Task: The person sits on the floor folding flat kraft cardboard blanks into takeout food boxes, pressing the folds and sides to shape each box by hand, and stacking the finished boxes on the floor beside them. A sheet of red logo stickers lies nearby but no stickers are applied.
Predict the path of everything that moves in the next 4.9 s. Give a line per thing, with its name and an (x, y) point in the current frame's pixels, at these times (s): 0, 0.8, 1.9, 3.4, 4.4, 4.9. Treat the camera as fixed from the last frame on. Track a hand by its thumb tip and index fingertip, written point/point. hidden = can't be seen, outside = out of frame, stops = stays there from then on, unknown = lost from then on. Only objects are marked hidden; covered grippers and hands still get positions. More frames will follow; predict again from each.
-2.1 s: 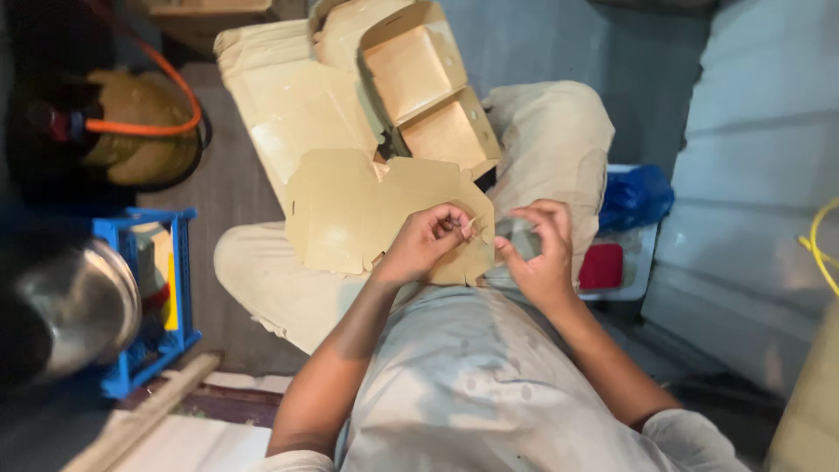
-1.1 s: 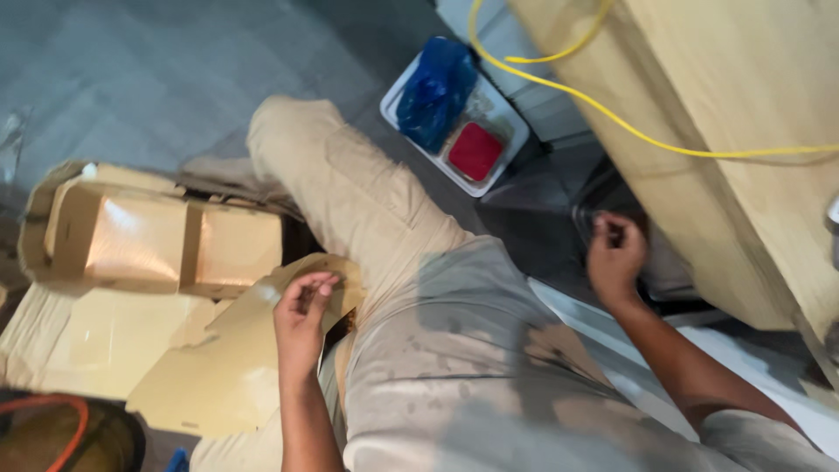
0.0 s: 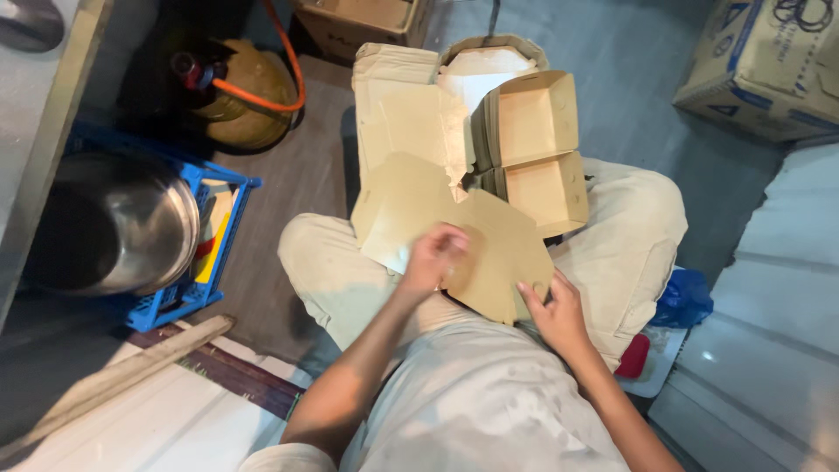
small bunch of flat kraft box blanks: (459, 236) (562, 278) (543, 267) (519, 302) (617, 302) (546, 228)
left hand: (463, 241)/(464, 235) (448, 255)/(461, 241) (441, 237)/(441, 223) (509, 248)/(492, 203) (487, 299)/(509, 248) (457, 242)/(450, 251)
right hand: (523, 285)/(528, 275) (690, 296)/(680, 274) (665, 243)/(706, 213) (546, 318)/(576, 272) (661, 237)/(685, 200) (654, 251)/(647, 158)

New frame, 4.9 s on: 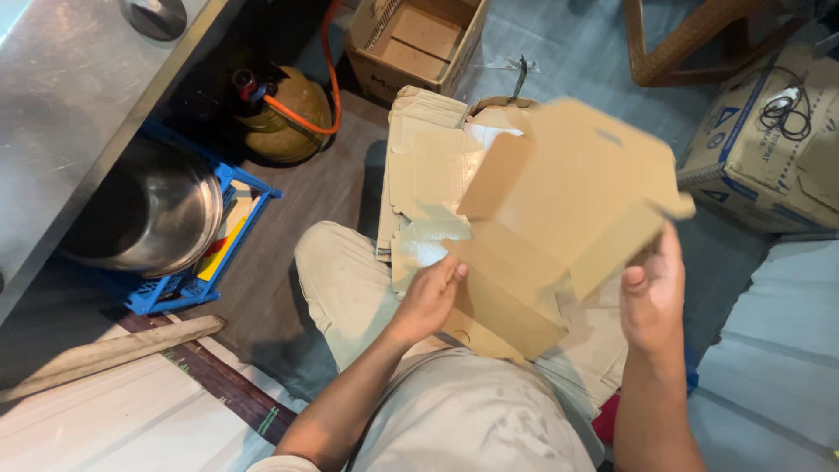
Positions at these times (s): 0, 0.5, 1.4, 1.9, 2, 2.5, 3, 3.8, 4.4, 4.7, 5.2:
small bunch of flat kraft box blanks: (551, 223) (522, 187) (443, 191) (429, 209) (427, 214) (436, 214) stops
kraft cardboard takeout box blank: hidden hidden hidden (438, 213) (439, 217) (440, 218) (440, 218) (469, 215) (472, 227) (454, 227) (433, 210)
left hand: (463, 266)/(455, 274) (470, 254)/(465, 242) (431, 232)/(408, 227) (430, 276)/(395, 239) (426, 284)/(397, 244) (427, 275)/(411, 253) (425, 273)/(422, 275) (440, 285)/(430, 262) (416, 274)/(424, 253) (441, 270)/(439, 262) (453, 259)/(459, 235)
right hand: (635, 284)/(635, 210) (536, 255)/(530, 239) (481, 276)/(512, 229) (486, 301)/(494, 265) (482, 304)/(488, 268) (483, 306)/(486, 271) (471, 297)/(471, 275) (482, 249)/(485, 259) (511, 276)/(500, 265) (451, 289)/(456, 279) (483, 277)/(479, 261)

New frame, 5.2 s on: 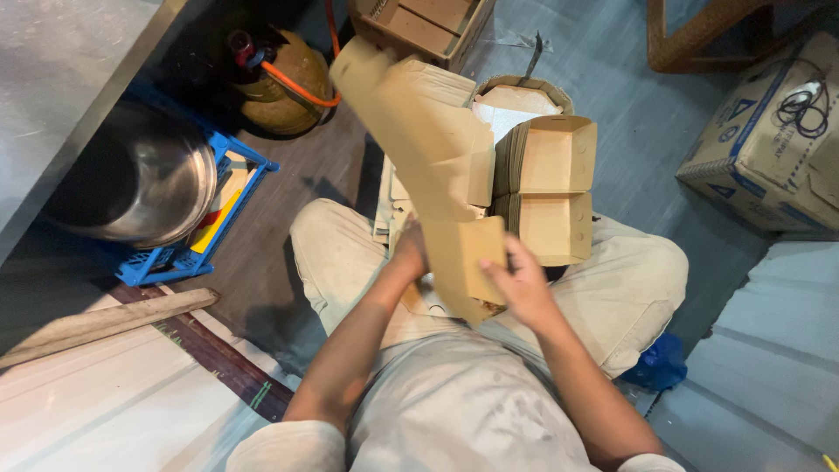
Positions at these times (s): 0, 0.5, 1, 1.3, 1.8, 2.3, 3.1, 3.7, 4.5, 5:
kraft cardboard takeout box blank: (435, 190) (525, 183) (630, 192) (616, 225) (622, 213) (601, 196) (544, 204) (454, 232) (454, 269) (462, 277)
left hand: (452, 241)/(459, 217) (476, 304)/(481, 260) (496, 271)/(476, 268) (489, 261)/(473, 249) (496, 264)/(486, 255) (490, 264)/(472, 251) (485, 277)/(487, 253) (453, 290)/(448, 256) (428, 343)/(438, 331) (427, 332)/(432, 321)
right hand: (482, 261)/(479, 245) (521, 248)/(527, 210) (527, 268)/(521, 246) (526, 265)/(517, 246) (526, 260)/(518, 237) (522, 263)/(511, 236) (515, 265)/(504, 233) (466, 315)/(453, 297) (452, 328)/(444, 332) (448, 328)/(443, 315)

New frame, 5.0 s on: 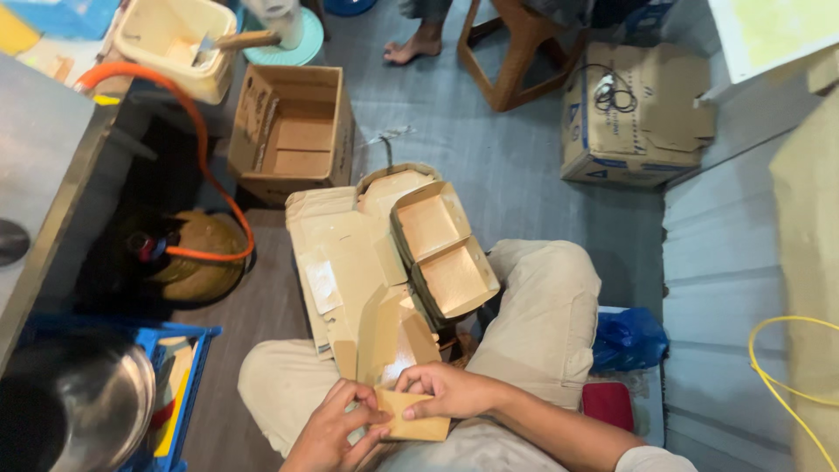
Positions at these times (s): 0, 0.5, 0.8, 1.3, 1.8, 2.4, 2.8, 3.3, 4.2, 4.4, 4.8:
kraft cardboard takeout box blank: (397, 361) (396, 363) (391, 357) (393, 356) (395, 357) (400, 354) (385, 320) (327, 330) (201, 351) (214, 341) (221, 333)
yellow sheet of red logo stickers: (780, 33) (780, 33) (780, 33) (780, 33) (780, 33) (780, 33) (780, 33) outside (411, 270) (436, 256) (435, 246)
left hand: (386, 431)/(386, 418) (386, 434)/(381, 417) (385, 429)/(376, 413) (388, 432)/(373, 415) (378, 431)/(375, 419) (383, 405)/(366, 373) (387, 338)/(339, 306) unknown
right hand: (407, 416)/(400, 405) (401, 422)/(390, 417) (396, 422)/(392, 420) (396, 418)/(396, 424) (403, 418)/(401, 424) (394, 403)/(396, 411) (407, 330)/(400, 333) (771, 25)/(768, 41) (517, 338)/(506, 326) (540, 329)/(532, 319) (573, 283)/(593, 253)

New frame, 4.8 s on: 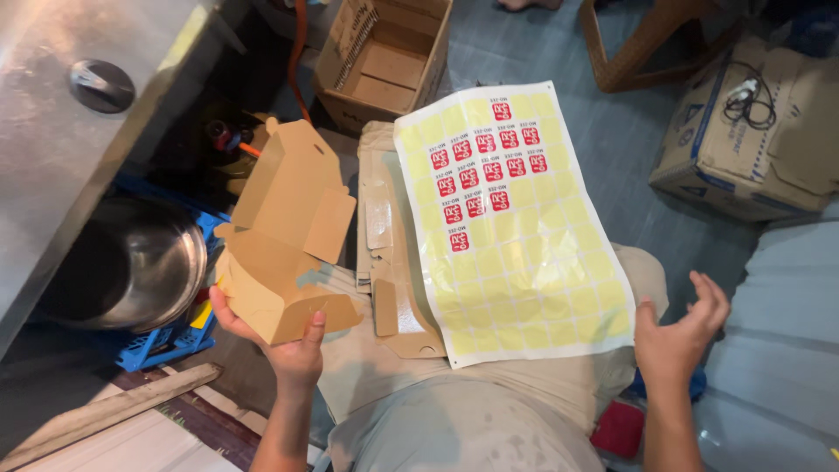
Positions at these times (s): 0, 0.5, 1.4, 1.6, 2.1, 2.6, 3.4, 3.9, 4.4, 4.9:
kraft cardboard takeout box blank: (285, 243) (346, 241) (454, 383) (449, 390) (449, 396) (454, 384) (456, 384) (457, 384) (454, 389) (452, 392)
left hand: (319, 310)/(212, 291) (341, 341)/(302, 291) (445, 371)/(452, 319) (437, 365)/(448, 321) (434, 393)/(444, 346) (432, 396)/(434, 347) (429, 398)/(434, 352) (438, 400)/(427, 356) (433, 403)/(426, 360) (434, 397)/(426, 350)
right hand: (649, 304)/(689, 279) outside (457, 372)/(451, 372) (462, 381)/(452, 385) (458, 393)/(451, 394) (457, 393)/(453, 394) (461, 395)/(459, 398) (463, 400)/(461, 395) (467, 399)/(462, 394) (467, 395)/(463, 391)

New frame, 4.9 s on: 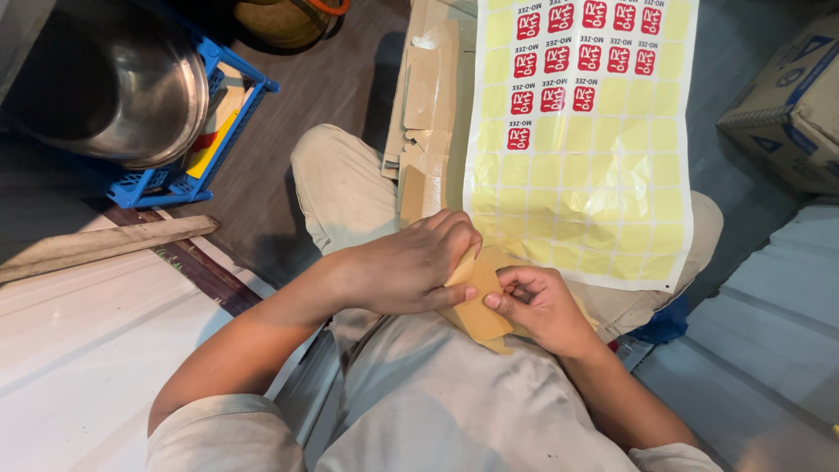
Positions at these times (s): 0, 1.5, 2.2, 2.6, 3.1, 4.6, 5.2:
kraft cardboard takeout box blank: (482, 295) (489, 309) (553, 161) (569, 150) (568, 144) (526, 178) (530, 168)
left hand: (473, 297)/(471, 250) (503, 289)/(503, 274) (513, 264)/(510, 238) (516, 208)/(493, 206) (521, 209)/(504, 200) (483, 274)/(519, 238) (486, 257)/(472, 143)
right hand: (490, 299)/(486, 294) (500, 297)/(492, 287) (558, 224)/(550, 203) (569, 207)/(566, 173) (572, 204)/(561, 175) (663, 274)/(622, 218) (497, 290)/(493, 253)

